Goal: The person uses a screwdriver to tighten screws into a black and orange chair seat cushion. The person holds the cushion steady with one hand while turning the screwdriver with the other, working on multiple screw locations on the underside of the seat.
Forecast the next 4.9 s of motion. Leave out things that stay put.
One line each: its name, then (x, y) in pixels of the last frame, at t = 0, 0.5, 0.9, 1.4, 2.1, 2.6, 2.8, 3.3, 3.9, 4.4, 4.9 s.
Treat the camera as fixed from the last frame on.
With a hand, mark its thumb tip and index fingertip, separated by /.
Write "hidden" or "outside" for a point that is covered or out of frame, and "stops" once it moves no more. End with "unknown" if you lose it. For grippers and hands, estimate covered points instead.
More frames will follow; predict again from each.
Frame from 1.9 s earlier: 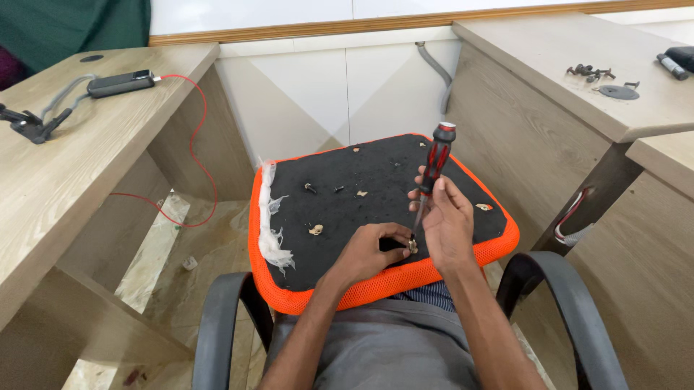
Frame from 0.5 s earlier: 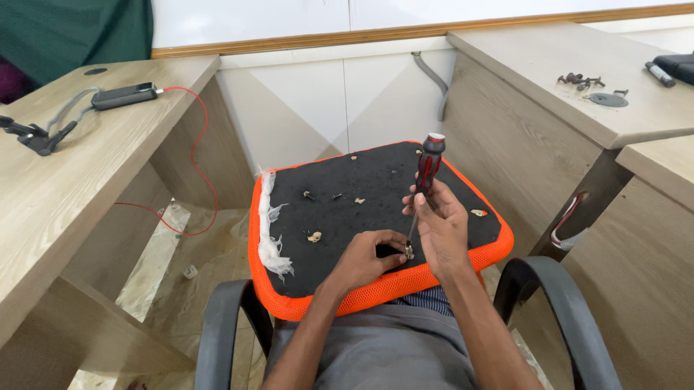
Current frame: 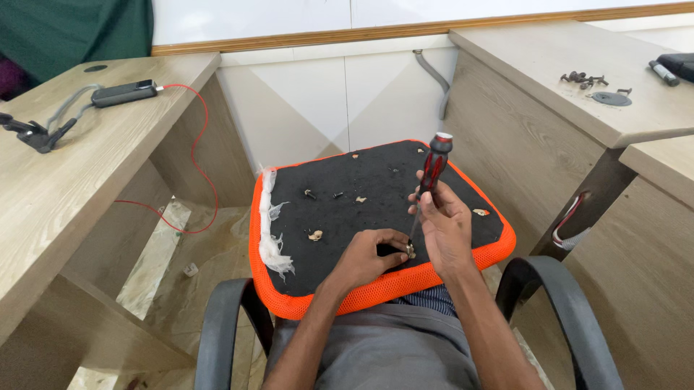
red and black screwdriver: (429, 179) (426, 179) (429, 177) (424, 176) (421, 181) (420, 181) (412, 182) (416, 180) (418, 184) (410, 186) (424, 184)
right hand: (424, 194)/(419, 175) (426, 191)/(415, 176) (431, 190)/(419, 175) (422, 191)/(411, 177) (424, 194)/(412, 182) (415, 197)/(410, 179) (417, 194)/(408, 182) (418, 192)/(409, 184) (418, 199)/(411, 184) (416, 198)/(407, 188) (423, 201)/(415, 186)

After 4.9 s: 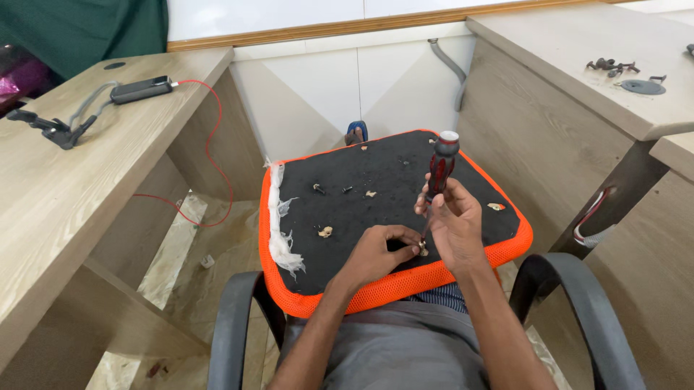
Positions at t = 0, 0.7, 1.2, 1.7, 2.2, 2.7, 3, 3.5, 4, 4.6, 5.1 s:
right hand: (437, 195)/(429, 180) (439, 193)/(433, 179) (438, 191)/(431, 177) (445, 186)/(436, 175) (434, 191)/(425, 171) (438, 189)/(434, 171) (441, 187)/(433, 171) (440, 186)/(434, 169) (445, 185)/(431, 171) (437, 186)/(433, 167) (441, 186)/(438, 166)

